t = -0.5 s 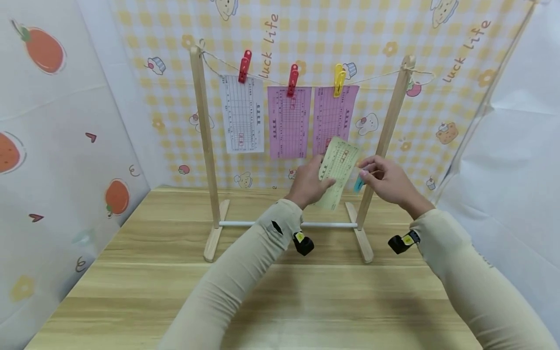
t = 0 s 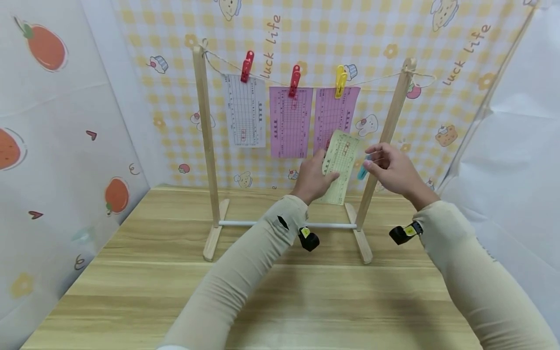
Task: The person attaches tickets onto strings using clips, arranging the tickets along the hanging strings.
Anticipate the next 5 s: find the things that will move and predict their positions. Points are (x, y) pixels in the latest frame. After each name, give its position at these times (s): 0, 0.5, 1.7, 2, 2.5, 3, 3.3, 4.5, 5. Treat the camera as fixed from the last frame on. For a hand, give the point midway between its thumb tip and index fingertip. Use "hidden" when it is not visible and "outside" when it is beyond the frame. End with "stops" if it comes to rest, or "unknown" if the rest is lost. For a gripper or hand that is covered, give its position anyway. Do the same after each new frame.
pale yellow-green paper ticket: (340, 167) (349, 157) (365, 133) (370, 130) (374, 124) (374, 126) (375, 121) stops
light blue plastic clip: (363, 171) (368, 156) (380, 111) (386, 93) (394, 71) (395, 66) (394, 65) (394, 73) (394, 74)
left hand: (334, 166) (342, 155) (354, 130) (358, 129) (363, 126) (362, 124) (362, 123) stops
right hand: (363, 157) (368, 141) (385, 95) (396, 80) (415, 60) (418, 52) (418, 51) (411, 60) (402, 61)

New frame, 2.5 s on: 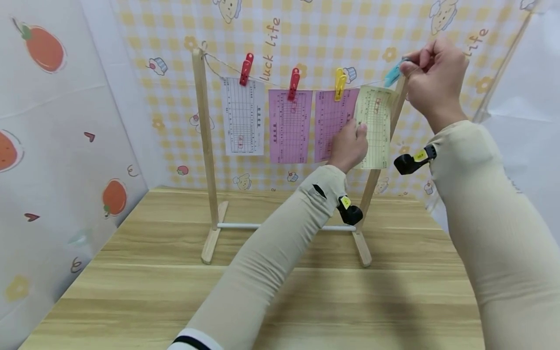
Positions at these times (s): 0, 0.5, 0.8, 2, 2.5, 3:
right hand: (414, 63) (417, 56) (417, 55) (411, 63) (402, 65) (395, 56)

